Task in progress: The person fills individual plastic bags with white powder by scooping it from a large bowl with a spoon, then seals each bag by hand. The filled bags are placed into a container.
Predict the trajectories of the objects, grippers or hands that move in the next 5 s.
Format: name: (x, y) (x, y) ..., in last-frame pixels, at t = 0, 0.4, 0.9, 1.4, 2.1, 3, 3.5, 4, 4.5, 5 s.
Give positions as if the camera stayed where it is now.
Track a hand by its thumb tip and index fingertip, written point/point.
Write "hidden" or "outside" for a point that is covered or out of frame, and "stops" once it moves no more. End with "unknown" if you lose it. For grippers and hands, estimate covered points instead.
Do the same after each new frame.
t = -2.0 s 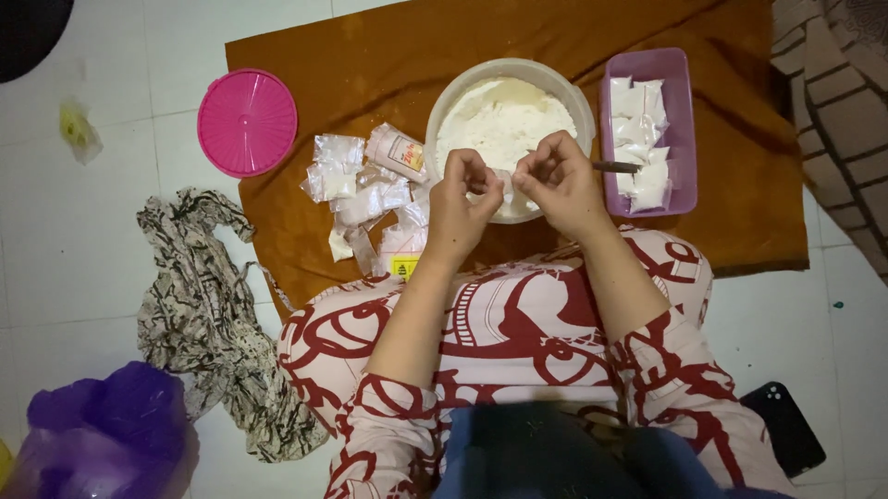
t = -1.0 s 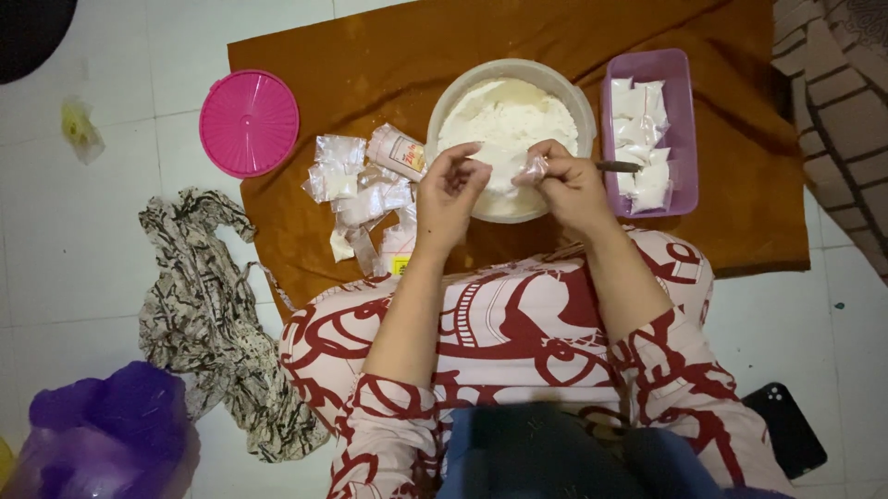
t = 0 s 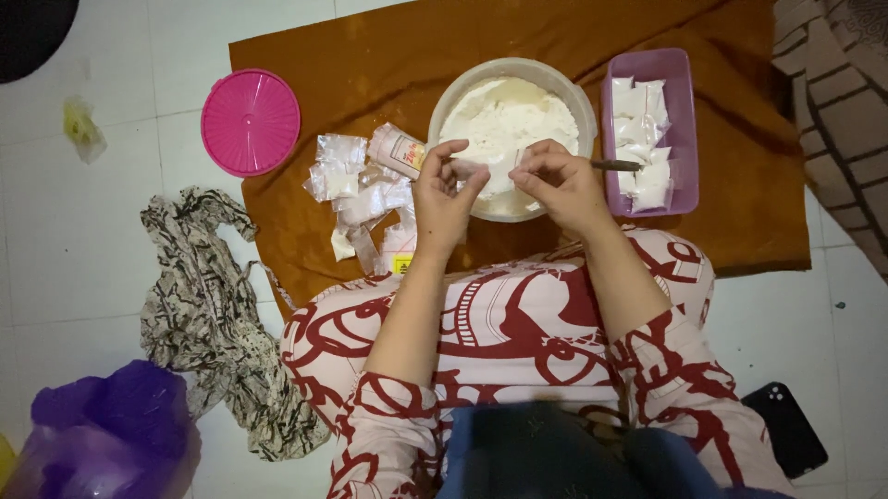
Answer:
metal spoon: (592, 164) (592, 164) (592, 164) (592, 164) (592, 164) (592, 164) (592, 164) (592, 164) (579, 162) (578, 146)
small clear zip bag: (490, 172) (499, 186) (502, 194) (504, 195) (505, 197) (505, 194) (502, 191) (477, 178) (452, 162) (474, 170)
left hand: (491, 174)/(464, 143) (522, 194)/(498, 148) (514, 215)/(506, 160) (516, 206)/(505, 168) (517, 210)/(516, 170) (516, 202)/(509, 170) (509, 196)/(506, 171) (503, 182)/(488, 158) (481, 161)/(460, 145) (501, 176)/(476, 154)
right hand: (511, 181)/(517, 176) (512, 180)/(515, 180) (509, 189)/(508, 193) (526, 190)/(511, 190) (514, 199)/(507, 195) (506, 201)/(510, 186) (509, 197)/(512, 187) (535, 178)/(526, 174) (598, 149)/(629, 131) (596, 146)/(577, 156)

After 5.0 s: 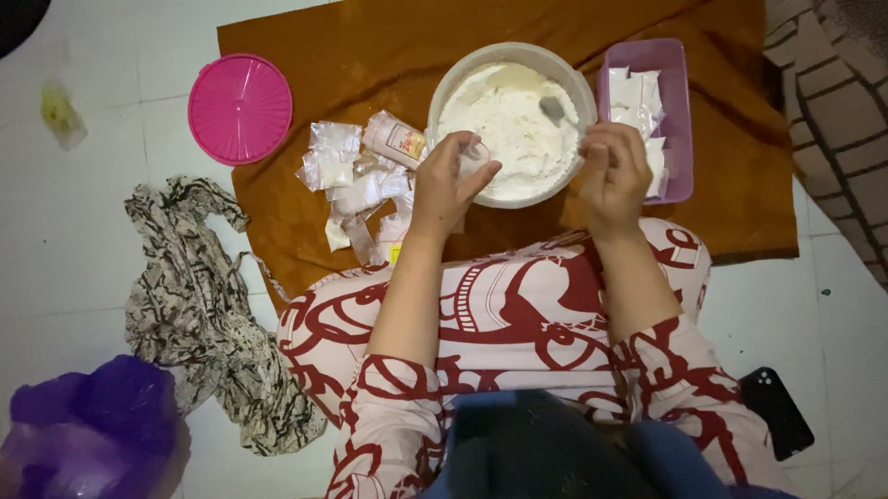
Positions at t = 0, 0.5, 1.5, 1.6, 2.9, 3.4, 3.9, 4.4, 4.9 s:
metal spoon: (583, 133) (586, 134) (612, 115) (610, 112) (555, 137) (603, 134) (596, 143) (608, 133) (613, 132)
small clear zip bag: (473, 161) (474, 161) (484, 161) (489, 160) (468, 142) (482, 154) stops
left hand: (500, 166)/(475, 145) (504, 170)/(475, 143) (511, 173)/(486, 140) (514, 173)/(491, 139) (506, 151)/(474, 122) (512, 167)/(485, 134) stops
right hand: (596, 137)/(576, 147) (643, 125)/(615, 137) (692, 78)/(665, 84) (690, 67)/(664, 77) (622, 145)/(578, 135) (634, 138)/(609, 141) (638, 135)/(612, 141) (669, 122)/(649, 129) (678, 124)/(656, 128)

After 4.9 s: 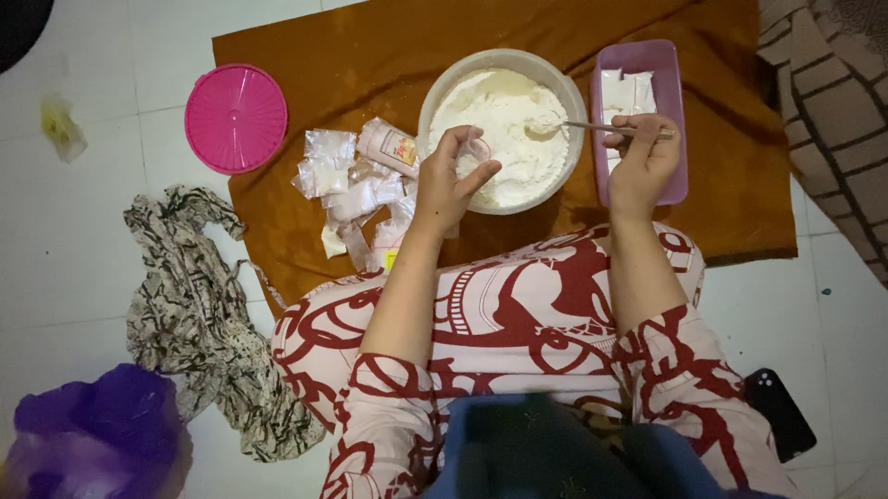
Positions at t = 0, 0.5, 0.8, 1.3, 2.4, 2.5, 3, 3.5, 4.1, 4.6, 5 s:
metal spoon: (597, 128) (608, 112) (594, 101) (540, 115) (596, 119) (595, 127) (590, 129) (569, 129) (580, 129) (594, 118) (590, 94)
small clear zip bag: (473, 154) (478, 159) (484, 157) (486, 153) (444, 155) (431, 150) (441, 155) (461, 148) (457, 150) (470, 153) (480, 155)
left hand: (501, 163)/(477, 134) (506, 172)/(480, 139) (509, 173)/(486, 139) (510, 169)/(488, 133) (441, 133)/(442, 117) (421, 123)/(426, 110) (428, 139)/(435, 115) (479, 150)/(461, 123) (478, 149)/(460, 122) (496, 163)/(471, 132) (504, 169)/(480, 134)
right hand: (661, 119)/(641, 125) (686, 89)/(664, 97) (671, 53)/(649, 62) (577, 72)/(567, 78) (672, 120)/(640, 120) (668, 128)/(640, 130) (655, 132)/(629, 132) (595, 127)/(580, 129) (643, 124)/(627, 122) (669, 101)/(649, 104) (675, 41)/(653, 49)

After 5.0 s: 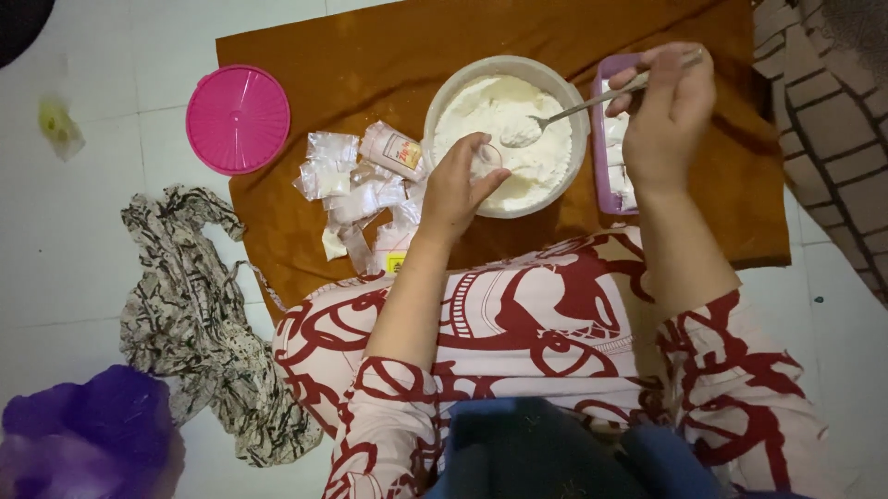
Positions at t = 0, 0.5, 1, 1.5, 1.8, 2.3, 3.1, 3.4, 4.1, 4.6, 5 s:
metal spoon: (592, 101) (543, 119) (517, 141) (542, 126) (548, 142) (543, 160) hidden hidden (567, 143) stops
small clear zip bag: (484, 161) (492, 159) (476, 156) (467, 154) (461, 151) (469, 148) (481, 147) (483, 150) (495, 161) (500, 170) (496, 173)
left hand: (507, 174)/(485, 140) (510, 175)/(487, 142) (510, 169)/(477, 134) (502, 163)/(467, 133) (495, 154)/(461, 129) (470, 162)/(467, 128) (467, 150)/(484, 133) (464, 150)/(481, 130) (486, 151)/(494, 135) (493, 157)/(498, 157) (501, 163)/(492, 139)
right hand: (673, 51)/(652, 59) (588, 64)/(582, 72) (547, 132)/(532, 133) (619, 149)/(586, 132) (580, 147)/(565, 150) (549, 155)/(553, 144) (498, 135)/(497, 138) (499, 135)/(498, 141) (510, 147)/(510, 148) (510, 154)/(511, 157) (506, 155)/(504, 163)

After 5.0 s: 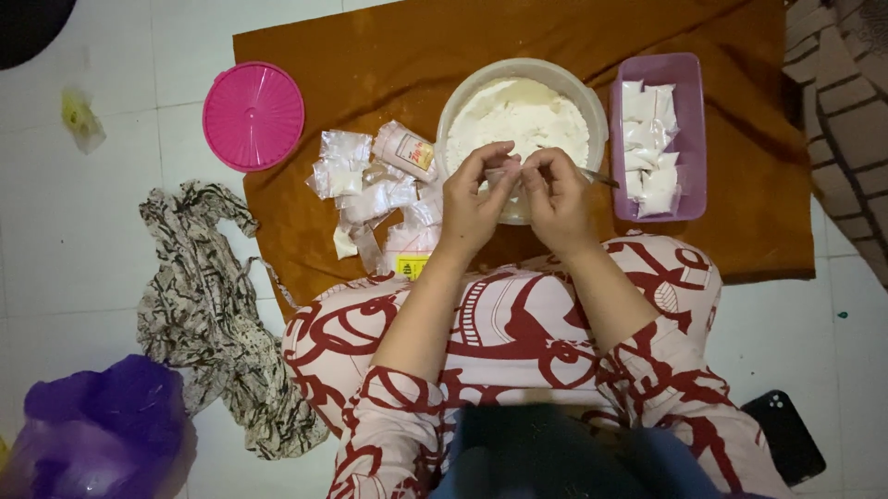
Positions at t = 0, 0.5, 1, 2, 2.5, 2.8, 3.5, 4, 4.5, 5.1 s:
left hand: (518, 172)/(511, 146) (516, 172)/(499, 139) (503, 168)/(470, 143) (512, 173)/(490, 160) (501, 173)/(478, 178) (491, 167)/(465, 175) (510, 172)/(499, 157) (512, 172)/(513, 175) (510, 175)/(509, 175) (500, 171)/(501, 171)

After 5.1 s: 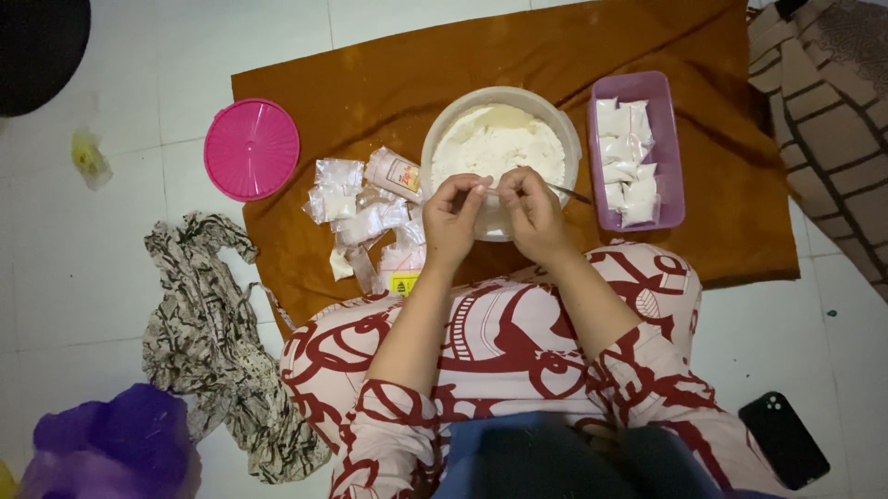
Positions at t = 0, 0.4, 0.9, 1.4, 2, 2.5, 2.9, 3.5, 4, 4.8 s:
small clear zip bag: (491, 211) (487, 209) (509, 189) (677, 136) (637, 203) hidden hidden hidden hidden hidden
small clear zip bag: hidden hidden hidden hidden hidden hidden hidden hidden (403, 153) (491, 202)
left hand: (485, 188)/(486, 188) (479, 185)/(479, 185) (484, 193)/(470, 160) (466, 184)/(459, 163) (454, 183)/(448, 163) (405, 168)/(401, 154) (418, 207)/(417, 202) (413, 196)/(410, 200) (404, 155)/(376, 138) (494, 188)/(484, 181)
right hand: (504, 187)/(502, 196) (508, 184)/(505, 194) (539, 172)/(532, 179) (709, 143)/(699, 150) (655, 162)/(644, 167) (568, 169)/(588, 151) (569, 168)/(591, 148) (572, 170)/(593, 151) (573, 166)/(594, 146) (505, 192)/(517, 159)

